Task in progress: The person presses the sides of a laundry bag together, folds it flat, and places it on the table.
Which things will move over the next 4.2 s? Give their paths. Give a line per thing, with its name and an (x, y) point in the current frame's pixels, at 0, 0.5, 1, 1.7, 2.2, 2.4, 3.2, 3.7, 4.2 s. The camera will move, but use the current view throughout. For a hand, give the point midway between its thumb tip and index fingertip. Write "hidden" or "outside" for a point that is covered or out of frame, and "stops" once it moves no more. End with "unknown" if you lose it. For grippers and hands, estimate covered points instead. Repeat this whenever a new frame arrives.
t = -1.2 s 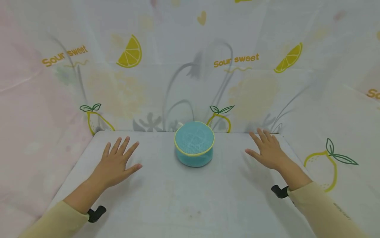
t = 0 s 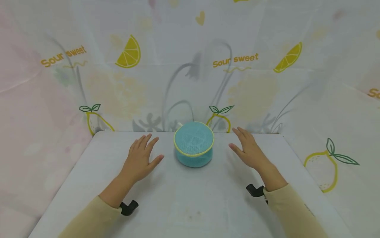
left hand: (157, 147) (161, 144) (166, 140) (173, 141) (178, 141) (180, 140) (181, 138) stops
right hand: (228, 137) (219, 134) (213, 129) (206, 124) (203, 124) (200, 126) (197, 128) (200, 129) (200, 132)

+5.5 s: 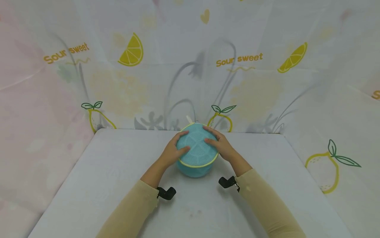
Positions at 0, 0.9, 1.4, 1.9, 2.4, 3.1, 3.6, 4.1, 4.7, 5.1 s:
left hand: (187, 139) (183, 143) (183, 146) (183, 143) (182, 140) (185, 141) (184, 143) (182, 141) (179, 136) (179, 136)

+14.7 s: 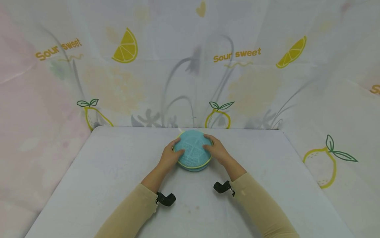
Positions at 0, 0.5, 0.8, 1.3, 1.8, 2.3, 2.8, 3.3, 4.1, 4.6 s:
left hand: (179, 144) (178, 144) (178, 145) (178, 146) (179, 146) (182, 151) (182, 153) (182, 153) stops
right hand: (201, 140) (200, 141) (200, 142) (200, 141) (200, 143) (197, 149) (196, 152) unknown

